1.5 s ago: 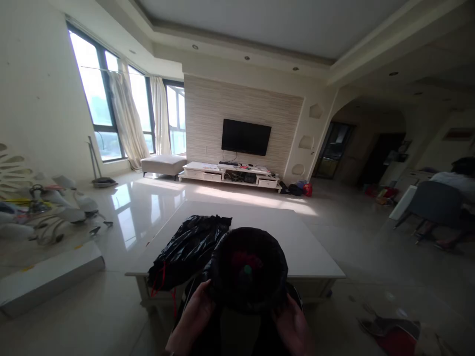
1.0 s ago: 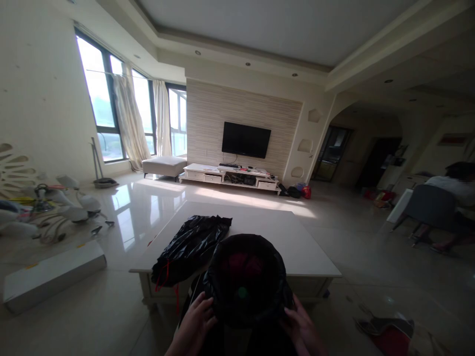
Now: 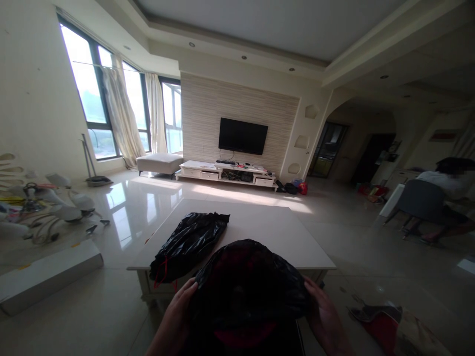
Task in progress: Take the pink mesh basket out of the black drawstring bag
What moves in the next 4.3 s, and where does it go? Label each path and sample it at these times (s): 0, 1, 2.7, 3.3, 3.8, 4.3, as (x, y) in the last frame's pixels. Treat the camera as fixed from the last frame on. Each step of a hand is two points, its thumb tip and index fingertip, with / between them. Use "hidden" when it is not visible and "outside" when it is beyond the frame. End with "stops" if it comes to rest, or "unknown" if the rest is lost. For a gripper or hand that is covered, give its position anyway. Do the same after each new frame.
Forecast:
black drawstring bag: (248, 289) (249, 311) outside (241, 354) outside outside
right hand: (305, 284)/(302, 278) (304, 300)/(304, 300) outside/(274, 343) outside/(277, 341) (313, 336)/(309, 340) outside

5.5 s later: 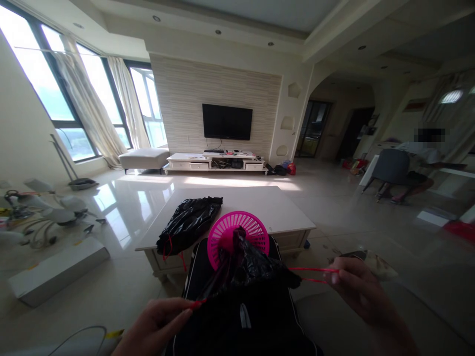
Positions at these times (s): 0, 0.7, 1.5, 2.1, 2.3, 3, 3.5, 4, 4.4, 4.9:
black drawstring bag: (245, 273) (237, 269) (234, 270) (253, 264) (243, 270) (249, 273) (235, 276) (242, 277) (235, 276) (235, 280)
right hand: (337, 271)/(333, 280) (314, 276)/(298, 251) (330, 267)/(313, 231) (395, 291)/(331, 236) (356, 281)/(317, 245) (387, 330)/(371, 351) (328, 310)/(320, 330) (363, 345)/outside (343, 303)/(332, 293) (312, 286)/(325, 237)

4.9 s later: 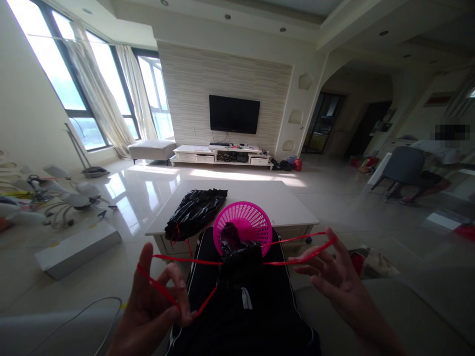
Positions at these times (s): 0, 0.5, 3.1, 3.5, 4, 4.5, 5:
pink mesh basket: (243, 230) (243, 230) (243, 226) (244, 220) (243, 218) (242, 222) (242, 211)
black drawstring bag: (240, 260) (251, 260) hidden hidden (282, 213) (280, 208) (276, 203)
left hand: (180, 303)/(149, 246) (196, 294)/(177, 250) (228, 239)/(222, 235) (231, 235)/(225, 229) (231, 229)/(225, 225) (228, 222)/(218, 226) (231, 215)/(223, 216)
right hand: (314, 271)/(329, 228) (329, 284)/(331, 228) unknown

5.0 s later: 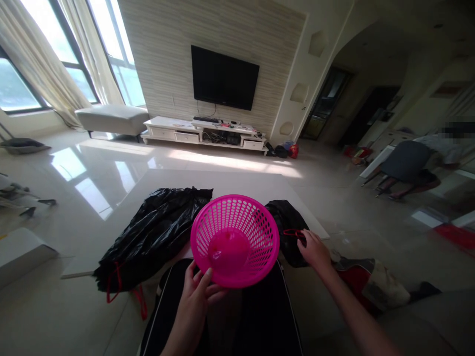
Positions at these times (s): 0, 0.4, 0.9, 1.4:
pink mesh basket: (235, 241) (233, 234) (236, 232) (238, 223)
black drawstring bag: (289, 230) (293, 241) stops
left hand: (215, 268)/(202, 258) (214, 266)/(203, 252) (220, 271)/(205, 247) (199, 315)/(205, 286)
right hand: (299, 240)/(300, 233) (267, 325)/(267, 296) (265, 322)/(263, 293) (266, 320)/(264, 293)

